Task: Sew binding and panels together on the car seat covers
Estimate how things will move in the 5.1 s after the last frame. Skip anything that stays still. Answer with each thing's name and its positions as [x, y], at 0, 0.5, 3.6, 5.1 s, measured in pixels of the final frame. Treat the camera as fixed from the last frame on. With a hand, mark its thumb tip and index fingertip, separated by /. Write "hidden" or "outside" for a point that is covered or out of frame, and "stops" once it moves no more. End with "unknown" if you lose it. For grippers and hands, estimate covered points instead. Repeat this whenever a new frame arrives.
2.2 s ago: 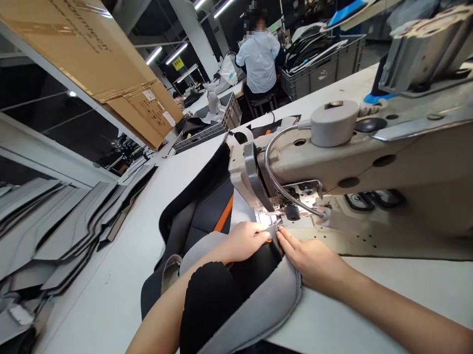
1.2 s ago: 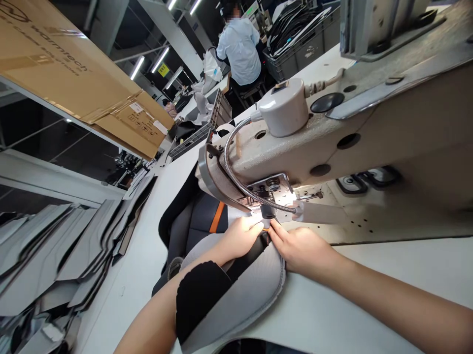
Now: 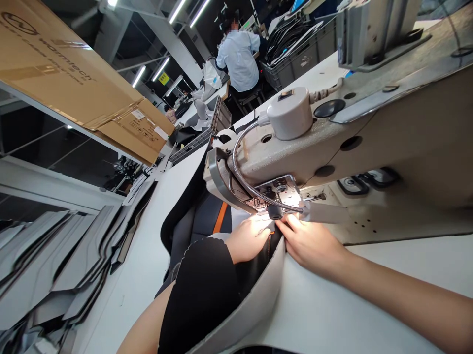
right hand: [289, 238]/[278, 224] [299, 236]/[280, 226] [293, 278]/[283, 276] [279, 275]/[266, 263]

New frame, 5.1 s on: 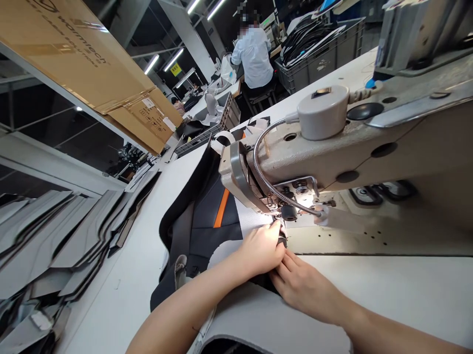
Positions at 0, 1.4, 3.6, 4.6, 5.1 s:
black and gray seat cover with orange stripe: [217, 234] [218, 231] [215, 258] [217, 249] [217, 234]
left hand: [277, 243]/[281, 231] [257, 238]/[266, 237] outside [268, 289]/[284, 264] [268, 251]/[281, 234]
right hand: [281, 276]/[268, 263] [288, 290]/[282, 294] [284, 327]/[264, 310] [291, 323]/[266, 303] [290, 301]/[270, 274]

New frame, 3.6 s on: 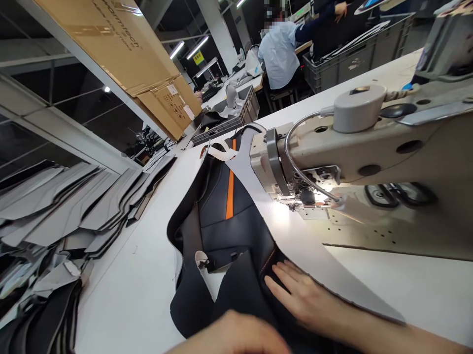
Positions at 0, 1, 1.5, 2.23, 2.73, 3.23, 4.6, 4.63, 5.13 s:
black and gray seat cover with orange stripe: [229, 231] [231, 225] [232, 213] [233, 214] [231, 211] [232, 203] [232, 190] stops
left hand: outside/[293, 335] [274, 264]/[291, 246] [276, 234]/[291, 221] [281, 236]/[276, 243] [283, 245]/[287, 243] [282, 225]/[288, 224] unknown
right hand: [285, 295]/[268, 279] [292, 292]/[272, 274] [293, 277]/[277, 252] [285, 276]/[269, 258] [282, 288]/[268, 263] [287, 270]/[274, 251] [281, 264]/[271, 246] [282, 264]/[270, 248] [281, 288]/[267, 292]

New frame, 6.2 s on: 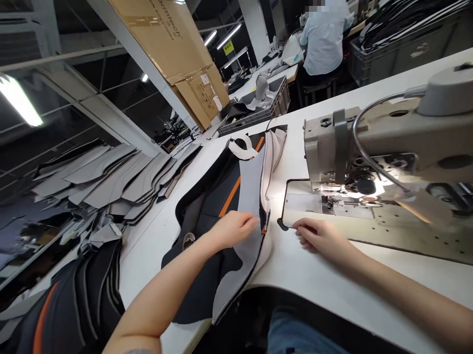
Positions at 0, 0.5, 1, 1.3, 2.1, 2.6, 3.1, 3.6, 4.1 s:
black and gray seat cover with orange stripe: [218, 221] [235, 227] [237, 235] [238, 238] [247, 247] [240, 240] [244, 224] [258, 229] [260, 229]
left hand: [255, 221]/[246, 232] [282, 251]/[267, 255] [278, 237]/[288, 233] [280, 238]/[284, 228] [286, 250]/[287, 235] [291, 221]/[298, 213] [303, 210]/[309, 207] [322, 213]/[326, 209] [321, 211]/[324, 210]
right hand: [298, 231]/[294, 233] [293, 228]/[287, 231] [288, 242]/[287, 245] [290, 241]/[293, 244] [311, 229]/[300, 225] [314, 237]/[301, 228] [321, 225]/[309, 223] [346, 225]/[329, 222] [349, 224]/[330, 219]

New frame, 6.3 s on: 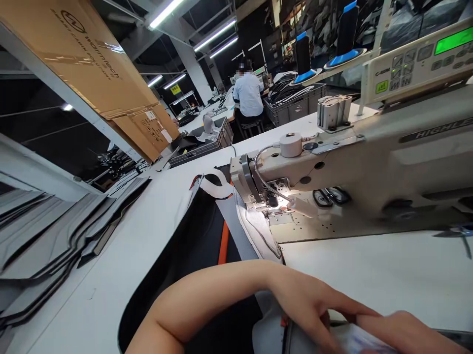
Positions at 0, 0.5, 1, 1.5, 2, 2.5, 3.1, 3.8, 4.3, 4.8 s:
black and gray seat cover with orange stripe: [214, 254] [214, 254] [214, 254] [216, 247] [224, 272] [225, 287] [230, 274] [218, 247] [215, 256] [216, 254]
white binding strip with blue lines: [362, 341] [343, 288] [311, 281] [297, 270] [296, 270] [298, 279] [295, 278] [294, 270] [295, 273] [300, 274]
left hand: outside/[396, 329] [302, 251]/[305, 256] [284, 251]/[290, 238] [271, 246]/[269, 249] [274, 245]/[269, 225] [271, 251]/[272, 228] [269, 241]/[280, 233] [264, 235]/[266, 227] [264, 236]/[266, 231] [264, 234]/[267, 226]

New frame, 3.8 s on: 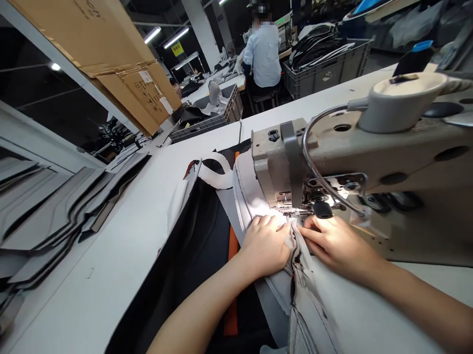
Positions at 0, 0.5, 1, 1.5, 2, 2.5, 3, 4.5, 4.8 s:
black and gray seat cover with orange stripe: [224, 256] [220, 267] [221, 265] [221, 271] [223, 254] [222, 269] [217, 254] [222, 264] [224, 279]
white binding strip with blue lines: [327, 295] [327, 299] [335, 302] [328, 289] [320, 277] [330, 334] [333, 306] hidden [368, 324]
left hand: [284, 242]/[287, 229] [285, 243]/[286, 234] [285, 240]/[288, 228] [278, 233]/[289, 237] [276, 221]/[280, 230] [273, 224]/[278, 230] [298, 241]/[290, 235] [264, 277]/[282, 248] [343, 348]/[312, 264]
right hand: [308, 237]/[298, 232] [302, 239]/[289, 225] [302, 232]/[288, 221] [302, 229]/[295, 226] [306, 232]/[292, 228] [296, 283]/[265, 269] [315, 234]/[300, 233] unknown

